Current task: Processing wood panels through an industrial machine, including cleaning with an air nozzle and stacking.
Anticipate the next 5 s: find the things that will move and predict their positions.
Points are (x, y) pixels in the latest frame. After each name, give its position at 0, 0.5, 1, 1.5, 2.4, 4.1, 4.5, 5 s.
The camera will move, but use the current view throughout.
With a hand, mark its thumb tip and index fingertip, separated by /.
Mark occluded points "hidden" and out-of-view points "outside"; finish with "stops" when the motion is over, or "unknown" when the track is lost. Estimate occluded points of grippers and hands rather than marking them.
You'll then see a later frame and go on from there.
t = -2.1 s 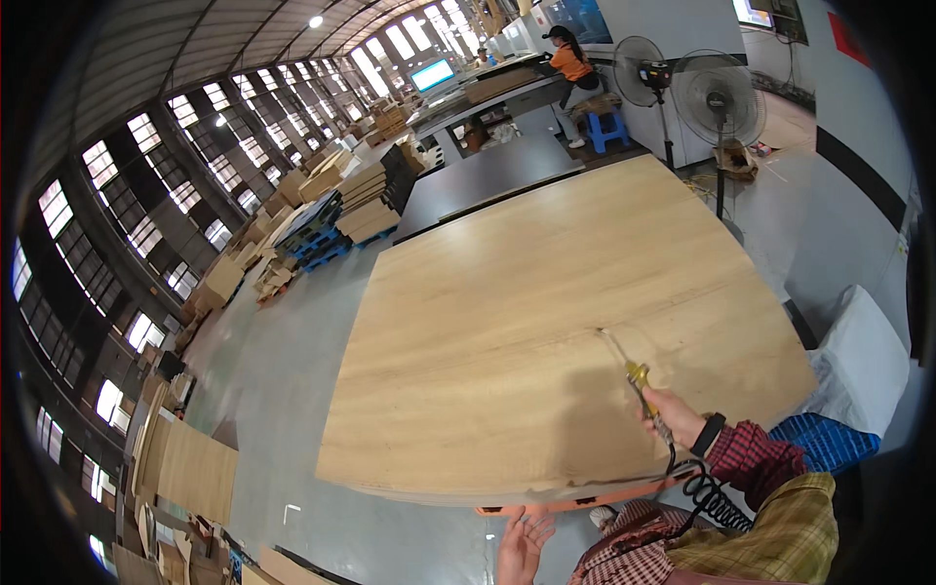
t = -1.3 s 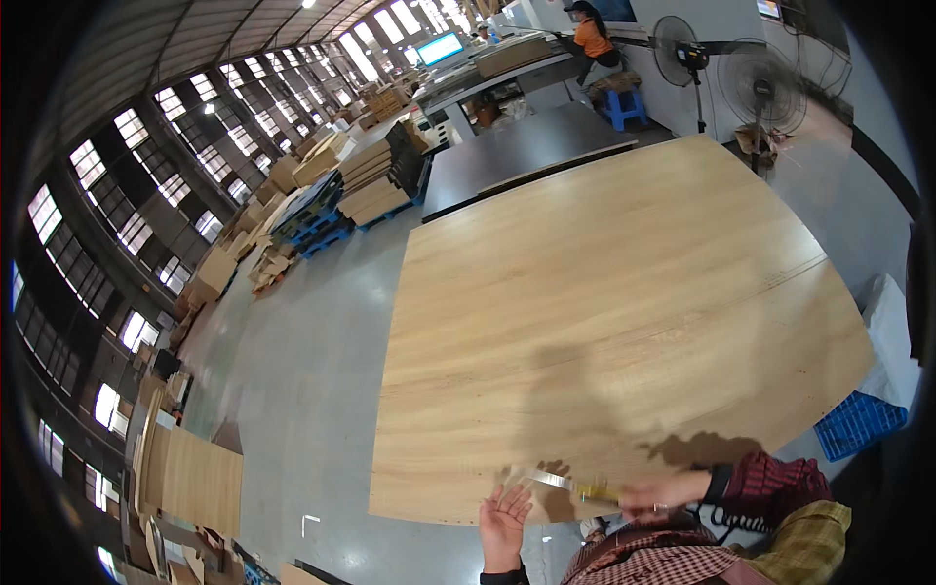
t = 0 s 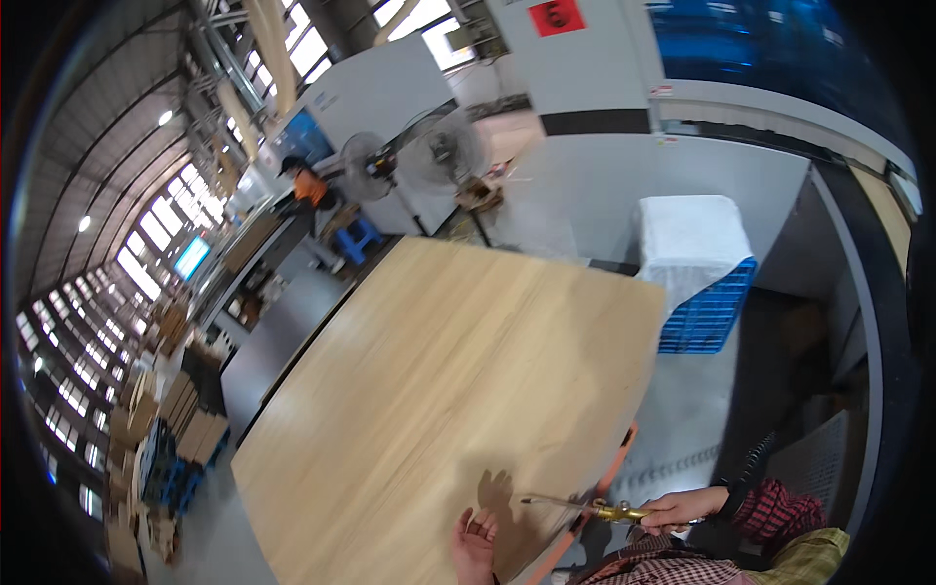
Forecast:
yellow air nozzle gun: (607, 512) (757, 459) hidden (851, 414) (785, 352) (768, 203) hidden hidden
left hand: (462, 523)/(474, 511) (681, 370)/(689, 369) (759, 291)/(765, 297) (745, 263)/(750, 268) (817, 254)/(819, 264) (775, 249)/(771, 257) (826, 252)/(829, 263) (851, 258)/(849, 278)
right hand: (645, 524)/(648, 535) (798, 446)/(787, 451) unknown

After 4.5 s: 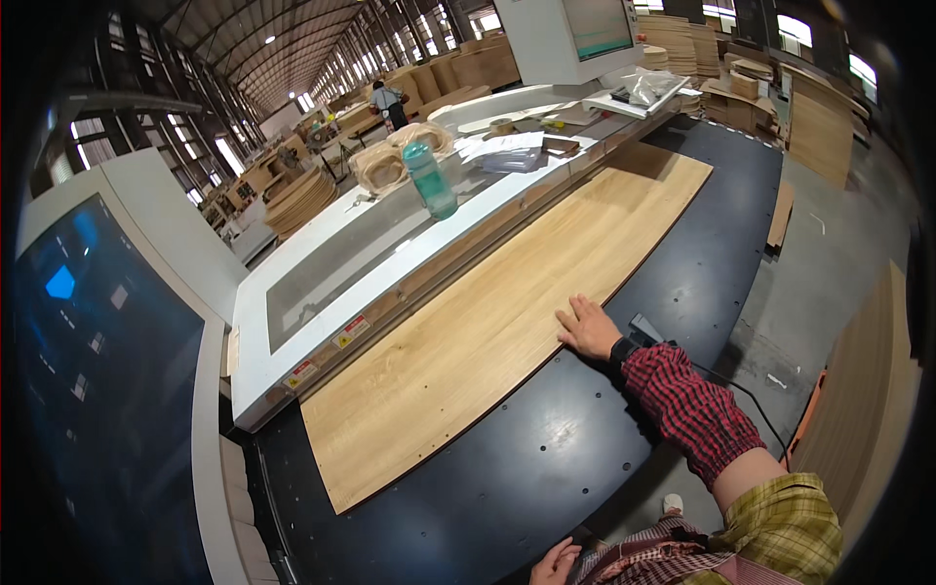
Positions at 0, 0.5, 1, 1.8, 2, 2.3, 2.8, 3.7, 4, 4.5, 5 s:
long grooved wood panel: (512, 307) (596, 322) (680, 402) (665, 428) (723, 404) (790, 358) (835, 405) (847, 460) (893, 379) stops
left hand: (571, 554)/(570, 540) (602, 509)/(612, 495) (597, 572)/(598, 551) (602, 576)/(608, 563) (615, 540)/(616, 525) (664, 435)/(665, 419) (807, 330)/(796, 326) (875, 356)/(872, 369) (892, 310)/(892, 327) (751, 286)/(750, 291) (778, 249)/(778, 255)
right hand: (562, 336)/(562, 311) (629, 437)/(624, 409) (685, 361)/(672, 344) (708, 321)/(716, 320) (773, 280)/(779, 287) (850, 230)/(856, 247) unknown

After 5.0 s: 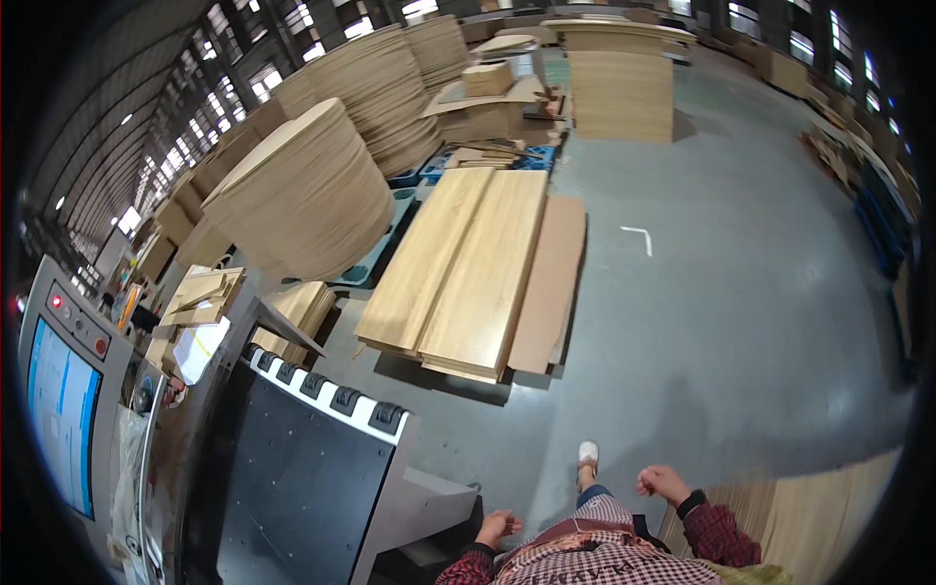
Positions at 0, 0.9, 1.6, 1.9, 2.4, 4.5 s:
long grooved wood panel: (490, 266) (490, 266) (488, 284) (492, 283) (517, 272) (569, 255)
left hand: (505, 511)/(510, 514) (482, 393)/(488, 398) (493, 392)/(494, 395) (501, 385)/(503, 384) (497, 366)/(500, 369) (548, 259)/(551, 263)
right hand: (646, 474)/(641, 483) (567, 354)/(568, 363) (534, 337)/(537, 343) (529, 333)/(530, 340) (558, 309)/(557, 314) (658, 267)/(664, 281)

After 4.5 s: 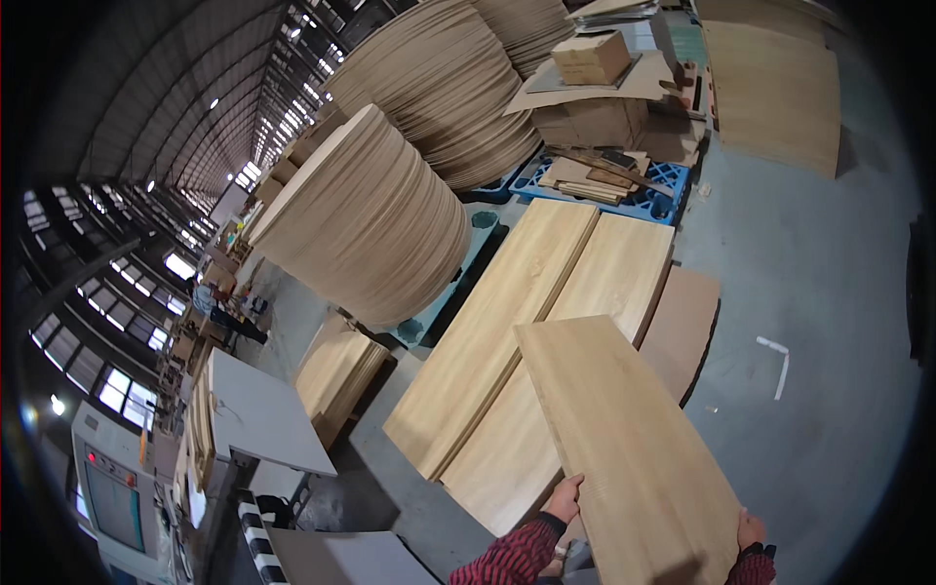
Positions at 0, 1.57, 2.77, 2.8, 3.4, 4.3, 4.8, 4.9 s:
long grooved wood panel: (636, 453) outside outside outside outside outside outside outside
left hand: (586, 480)/(594, 478) outside outside outside outside outside outside outside
right hand: (746, 509)/(743, 523) (393, 547)/(418, 543) outside outside outside outside outside outside

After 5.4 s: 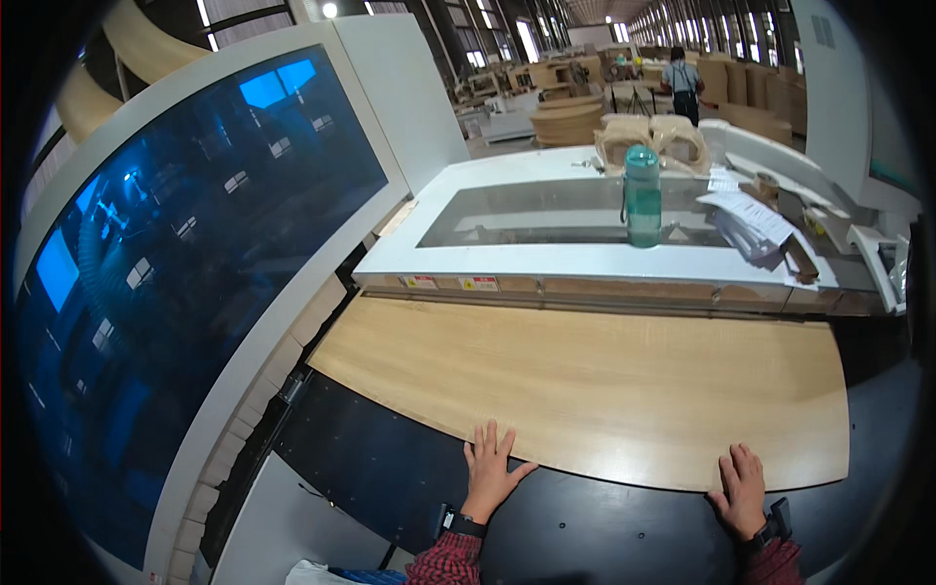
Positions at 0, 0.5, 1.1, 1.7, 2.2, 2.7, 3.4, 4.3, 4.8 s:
long grooved wood panel: (592, 392) (606, 365) (519, 384) (489, 370) (494, 369) (498, 364) (535, 374) hidden hidden
left hand: (535, 465)/(511, 433) (514, 444)/(503, 415) (495, 437)/(483, 409) stops
right hand: (713, 497)/(727, 462) (705, 467)/(715, 430) (650, 463)/(663, 429) (694, 466)/(718, 436) (690, 470)/(720, 435) (697, 468)/(724, 438) (697, 464)/(726, 439) unknown

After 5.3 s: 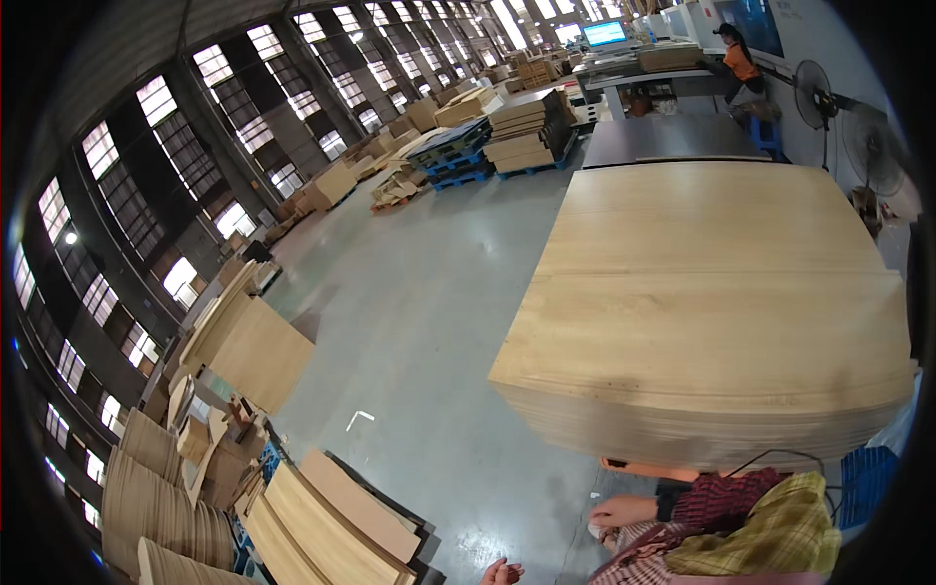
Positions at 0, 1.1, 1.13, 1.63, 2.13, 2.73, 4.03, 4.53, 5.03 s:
long grooved wood panel: (724, 333) (724, 333) (724, 333) (724, 333) (724, 333) (727, 365) (674, 341) (661, 340) (647, 346)
left hand: (503, 568)/(507, 560) (372, 417)/(379, 420) (376, 412)/(383, 414) (392, 384)/(396, 389) (428, 298)/(433, 301) (517, 245)/(524, 251) (564, 251)/(575, 259) (537, 262)/(538, 270) (511, 274)/(511, 278)
right hand: (596, 521)/(595, 522) (412, 409)/(416, 411) (412, 405)/(416, 407) (413, 329)/(417, 332) (456, 288)/(460, 291) (563, 379)/(568, 388) (520, 345)/(523, 351) (487, 334)/(497, 341) (463, 335)/(472, 337)

